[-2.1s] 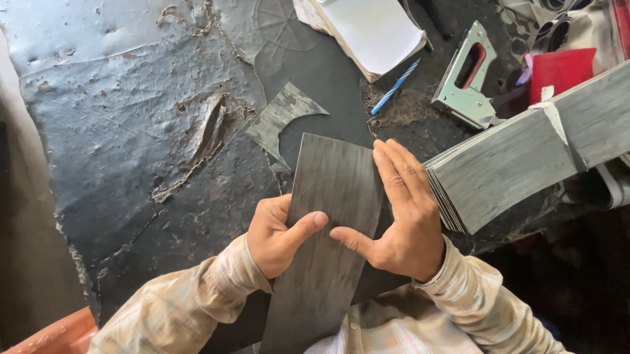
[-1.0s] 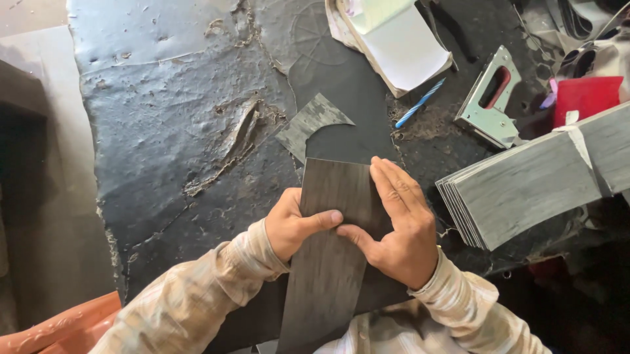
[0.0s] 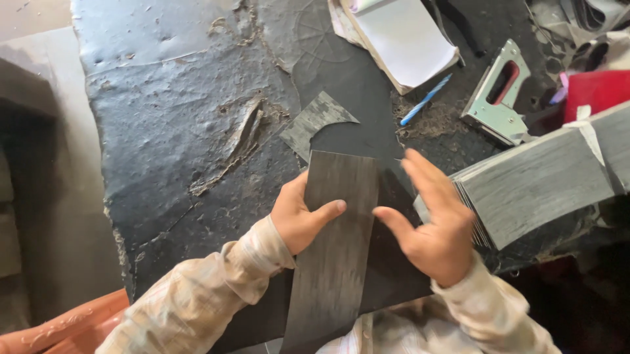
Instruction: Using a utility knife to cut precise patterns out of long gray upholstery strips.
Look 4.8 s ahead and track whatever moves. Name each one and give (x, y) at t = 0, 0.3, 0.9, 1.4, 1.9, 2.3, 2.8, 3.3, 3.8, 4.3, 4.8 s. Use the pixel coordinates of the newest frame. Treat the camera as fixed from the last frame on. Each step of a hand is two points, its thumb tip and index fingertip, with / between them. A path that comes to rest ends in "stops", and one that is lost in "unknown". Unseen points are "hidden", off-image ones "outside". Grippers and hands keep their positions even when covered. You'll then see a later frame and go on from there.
long gray upholstery strip: (333, 251) (326, 254) (317, 255) (313, 251) (303, 259) (304, 258) (304, 252) (307, 248) (306, 246) (306, 242) (308, 239)
yellow-handled utility knife: (421, 209) (429, 234) (381, 229) (366, 232) (252, 208) (260, 206) (254, 206) hidden hidden hidden hidden
left hand: (343, 204)/(347, 185) (331, 211)/(320, 152) (293, 255)/(314, 162) (289, 256)/(307, 153) (288, 248)/(297, 147) (285, 250)/(303, 148) stops
right hand: (378, 210)/(407, 165) (419, 243)/(434, 218) (417, 217)/(414, 217) (395, 236)/(398, 224) (314, 200)/(286, 197) (314, 196)/(289, 195) (302, 195)/(284, 195) (299, 189)/(286, 191) (297, 188)/(286, 188) (301, 180)/(289, 181) (309, 176)/(293, 174)

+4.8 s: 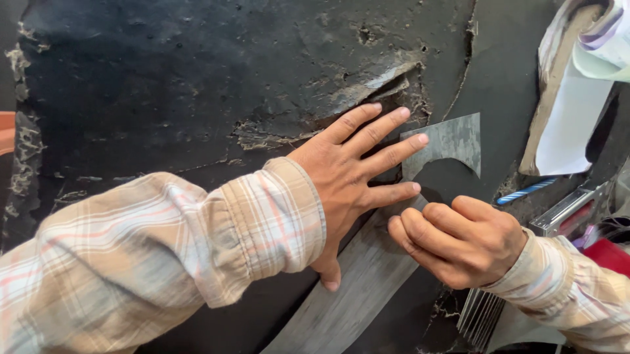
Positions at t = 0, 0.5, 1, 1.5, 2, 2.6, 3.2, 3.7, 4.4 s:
long gray upholstery strip: (356, 283) (365, 282) (373, 281) (380, 282) (392, 286) (397, 299) (392, 310) (391, 316) (386, 321)
yellow-handled utility knife: hidden hidden (414, 226) (431, 231) (452, 240) (461, 248) (460, 257) (459, 268) (452, 279)
left hand: (328, 291)/(422, 187) (333, 288)/(429, 186) (337, 286)/(432, 185) (348, 285)/(436, 186) (359, 282)/(443, 187) (372, 290)/(455, 190) (374, 293)/(458, 191) stops
right hand: (411, 225)/(400, 215) (426, 229)/(418, 213) (440, 239)/(429, 218) (458, 249)/(446, 227) (459, 250)/(463, 241) (458, 258)/(463, 251) (457, 265)/(457, 259) (458, 276)/(453, 268) (451, 282)/(447, 286)

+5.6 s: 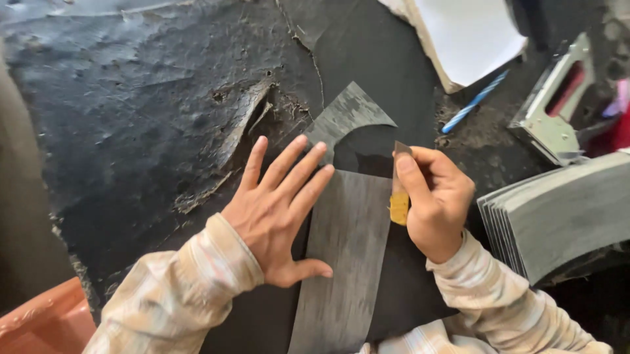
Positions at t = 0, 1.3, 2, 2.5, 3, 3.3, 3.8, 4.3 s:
long gray upholstery strip: (343, 264) (347, 253) (344, 246) (341, 256) (337, 258) (333, 262) (334, 259) (331, 271)
yellow-handled utility knife: (400, 187) (447, 135) stops
left hand: (328, 277)/(322, 166) (340, 200)/(357, 181) (351, 227)/(367, 204) (355, 219)/(366, 200) (361, 214)/(370, 206) (363, 222)/(372, 211) (358, 214)/(363, 206) (361, 235)/(367, 227)
right hand: (403, 158)/(397, 154) (381, 224)/(451, 155) (373, 218)/(403, 163) (379, 211)/(398, 165) (373, 201)/(419, 147) (373, 205)/(397, 163) (370, 198)/(413, 141) (366, 220)/(385, 160)

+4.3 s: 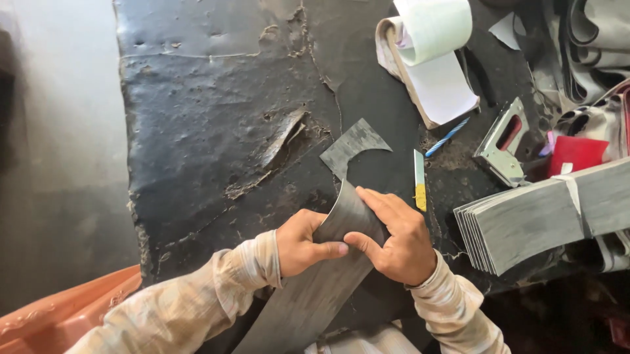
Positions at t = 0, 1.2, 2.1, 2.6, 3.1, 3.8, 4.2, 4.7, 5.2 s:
long gray upholstery strip: (315, 277) (325, 285) (324, 294) (326, 301) (325, 304) (335, 292) (335, 284) (335, 280) (335, 278)
gray offcut with curved notch: hidden hidden hidden hidden hidden hidden (374, 203) (365, 195) (360, 194)
left hand: (343, 250)/(350, 245) (348, 255)/(352, 255) (347, 265)/(347, 266) (349, 274)/(338, 277) (349, 272)/(332, 270) (352, 268)/(336, 270) (348, 260)/(342, 265) (340, 260)/(334, 265) (336, 260)/(325, 266)
right hand: (346, 236)/(363, 188) (356, 245)/(355, 193) (351, 257)/(338, 220) (350, 263)/(337, 234) (349, 252)/(334, 230) (345, 218)/(351, 217) (355, 219)/(368, 207) (369, 210)/(388, 221) (372, 205)/(373, 216)

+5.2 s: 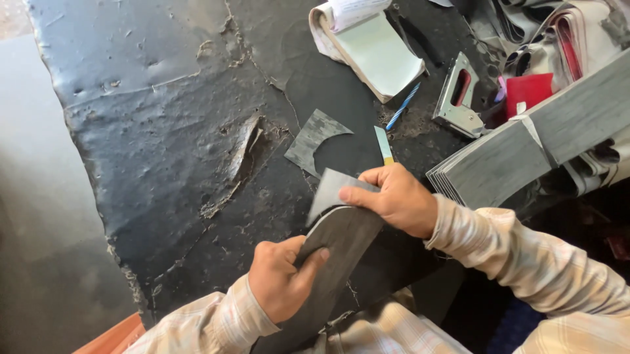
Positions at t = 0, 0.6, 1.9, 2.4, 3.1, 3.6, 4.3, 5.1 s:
long gray upholstery strip: (327, 270) (320, 274) (265, 245) (292, 235) (285, 230) (292, 228) (312, 229) (322, 226)
yellow-handled utility knife: (384, 148) (384, 148) (384, 148) (384, 132) (371, 156) (365, 177) (361, 172) (369, 176)
gray offcut with curved notch: (337, 187) (343, 170) (356, 158) hidden hidden (330, 258) hidden hidden
left hand: (323, 253)/(315, 262) (324, 244)/(320, 246) (246, 187)/(246, 170) (291, 160)/(285, 165) (277, 154)/(268, 172) (299, 154)/(300, 156) (298, 164)/(309, 173) (314, 186)/(327, 186)
right hand: (347, 193)/(352, 204) (351, 174)/(351, 192) (371, 205)/(384, 226) (387, 148)/(397, 148) (374, 166)/(384, 147) (368, 181)/(370, 174) (352, 175)/(364, 174) (341, 188)/(365, 161)

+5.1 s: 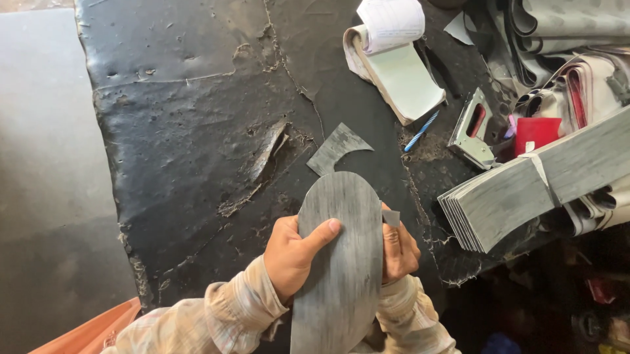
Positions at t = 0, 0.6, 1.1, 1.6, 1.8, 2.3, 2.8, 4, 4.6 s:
long gray upholstery strip: (340, 264) (348, 283) (325, 273) (329, 282) (316, 285) (328, 314) (320, 316) (339, 269) (443, 179)
yellow-handled utility knife: (390, 218) (376, 195) (401, 218) (397, 216) (391, 216) (372, 242) (367, 228) (402, 188) hidden
left hand: (334, 224)/(345, 224) (355, 266)/(356, 265) (329, 230)/(337, 232) (333, 241)/(342, 242) (327, 246)/(306, 261) (352, 251)/(338, 263) (353, 264)/(343, 274) (339, 238)/(344, 219) outside/(269, 335)
right hand: (361, 227)/(386, 203) (370, 205)/(371, 197) (388, 217)/(393, 220) (384, 227)/(389, 227) (391, 219)/(398, 217) (390, 254)/(384, 234) (393, 234)/(389, 219) (406, 183)/(401, 180) (513, 21)/(508, 19)

